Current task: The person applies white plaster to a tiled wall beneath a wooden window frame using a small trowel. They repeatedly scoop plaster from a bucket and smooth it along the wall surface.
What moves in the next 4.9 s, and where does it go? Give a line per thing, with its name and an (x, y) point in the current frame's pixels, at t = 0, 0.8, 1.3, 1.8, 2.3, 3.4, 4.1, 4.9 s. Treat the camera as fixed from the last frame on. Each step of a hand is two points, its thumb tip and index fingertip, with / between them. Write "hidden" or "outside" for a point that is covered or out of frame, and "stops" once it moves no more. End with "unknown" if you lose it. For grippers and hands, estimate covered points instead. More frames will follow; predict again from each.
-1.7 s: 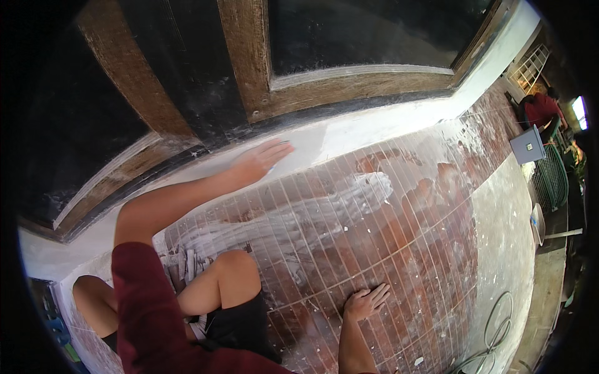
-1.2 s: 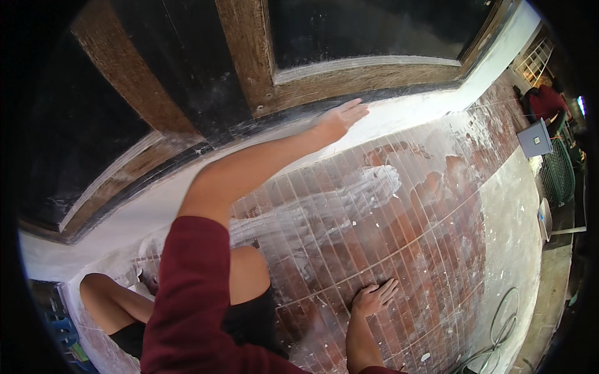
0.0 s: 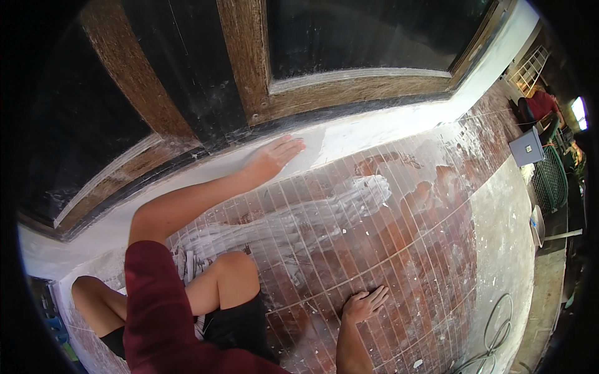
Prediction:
reddish-brown sandpaper piece with white dusty side: (286, 152) (300, 160) (296, 162) (272, 170) (305, 157) (320, 157) (308, 160) (279, 173)
left hand: (282, 161)/(302, 147) (290, 168)/(308, 158) (288, 169)/(304, 161) (265, 179)/(284, 166) (297, 165)/(316, 155) (308, 165)/(328, 157) (299, 172)/(310, 161) (269, 182)/(291, 173)

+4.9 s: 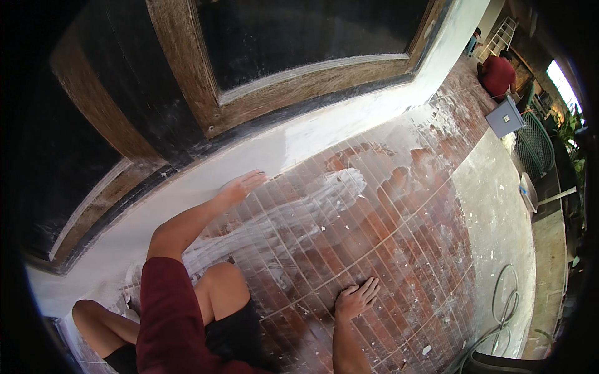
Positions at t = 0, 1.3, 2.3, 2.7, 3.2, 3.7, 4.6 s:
reddish-brown sandpaper piece with white dusty side: (253, 181) (261, 162) (208, 216) (243, 159) (231, 173) (255, 178) (242, 180)
left hand: (245, 192)/(264, 180) (257, 170)/(275, 154) (166, 246)/(172, 239) (125, 290)/(130, 284) (118, 296)/(122, 290) (122, 291)/(127, 284) (124, 286)/(128, 280)
right hand: (358, 287)/(375, 278) (362, 285)/(377, 276) (210, 218)/(211, 205) (235, 154)/(259, 148) (224, 167)/(246, 163) (250, 174)/(266, 171) (237, 177)/(251, 174)

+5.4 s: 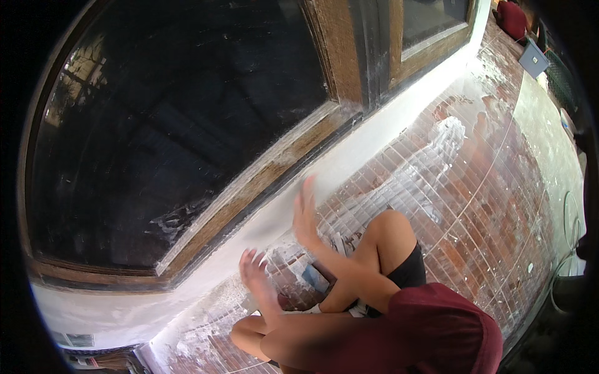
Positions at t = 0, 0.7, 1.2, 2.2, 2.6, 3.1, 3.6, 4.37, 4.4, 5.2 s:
reddish-brown sandpaper piece with white dusty side: (305, 194) (379, 144) (372, 145) (313, 227) (374, 159) (329, 169) (346, 161) (353, 164) (359, 159) (329, 185)
left hand: (245, 258)/(247, 249) (379, 157)/(392, 141) (364, 155)/(378, 142) (297, 229)/(304, 224) (280, 243)/(284, 235) (269, 262)/(276, 257) (277, 257)/(284, 252) stops
right hand: (300, 193)/(314, 176) (464, 212)/(471, 204) (468, 232)/(477, 223) (335, 216)/(330, 197) (371, 155)/(372, 147) (325, 166)/(344, 161) (347, 151)/(361, 152) (353, 159)/(362, 158) (360, 155)/(368, 153) (329, 179)/(341, 175)

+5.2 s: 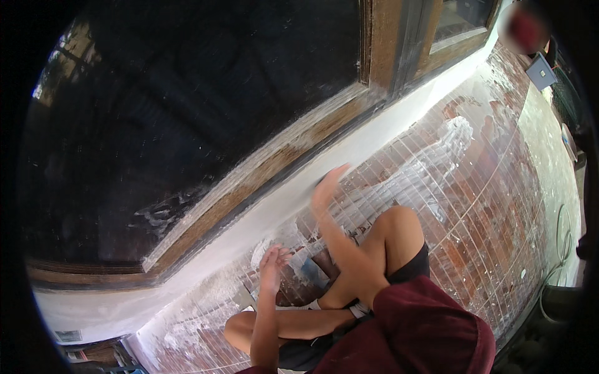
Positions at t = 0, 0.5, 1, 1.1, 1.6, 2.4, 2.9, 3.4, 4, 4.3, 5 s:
reddish-brown sandpaper piece with white dusty side: (333, 175) (306, 247) (354, 161) (340, 170) (370, 141) (360, 154) (300, 199) (361, 153) (329, 213) (383, 158) (356, 153)
left hand: (274, 250)/(280, 246) (303, 241)/(316, 236) (350, 165)/(365, 150) (332, 176)/(349, 161) (368, 147)/(382, 129) (356, 159)/(373, 143) (292, 209)/(311, 197) (357, 158)/(373, 141) (332, 213)/(336, 210) (287, 256)/(281, 247) (300, 261)/(295, 250)
right hand: (334, 168)/(346, 164) (314, 231)/(311, 240) (453, 215)/(441, 213) (449, 223)/(439, 223) (427, 219)/(419, 218) (433, 224)/(425, 222) (446, 228)/(440, 225) (427, 221)/(420, 217) (338, 218)/(330, 198) (389, 157)/(387, 147) (359, 145)/(364, 146)

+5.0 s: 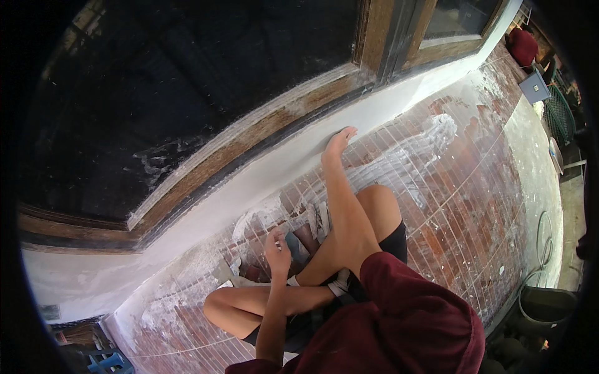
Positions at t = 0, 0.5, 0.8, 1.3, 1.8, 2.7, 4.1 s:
reddish-brown sandpaper piece with white dusty side: (343, 136) (340, 139) (329, 147) (338, 140) (315, 156) (348, 130) (347, 123)
left hand: (281, 236)/(277, 225) (303, 230)/(301, 229) stops
right hand: (346, 127)/(351, 130) (344, 131)/(351, 133) (337, 140)/(342, 139) (347, 133)/(351, 135) (320, 150)/(326, 151) (362, 119)/(357, 125) (354, 117)/(368, 114)

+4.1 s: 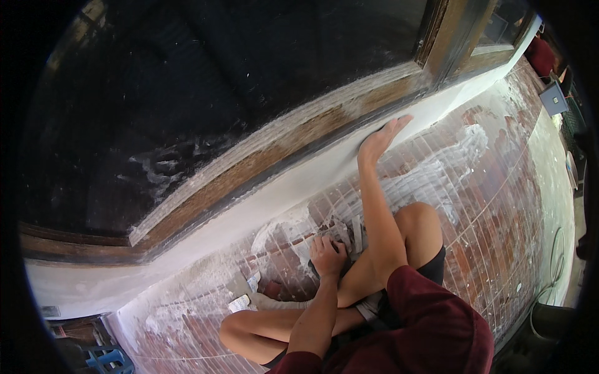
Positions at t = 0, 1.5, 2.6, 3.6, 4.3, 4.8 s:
reddish-brown sandpaper piece with white dusty side: (386, 129) (359, 163) (294, 182) (223, 220) (147, 259) (287, 252)
left hand: (335, 242)/(330, 241) (336, 241)/(332, 241) (345, 236)/(337, 233) (361, 235)/(361, 230) (297, 232)/(295, 225) (270, 263)/(272, 254)
right hand: (395, 123)/(408, 120) (369, 150)/(374, 151) (300, 181)/(274, 189) (234, 219)/(213, 223) (155, 255)/(142, 266) (293, 242)/(286, 238)

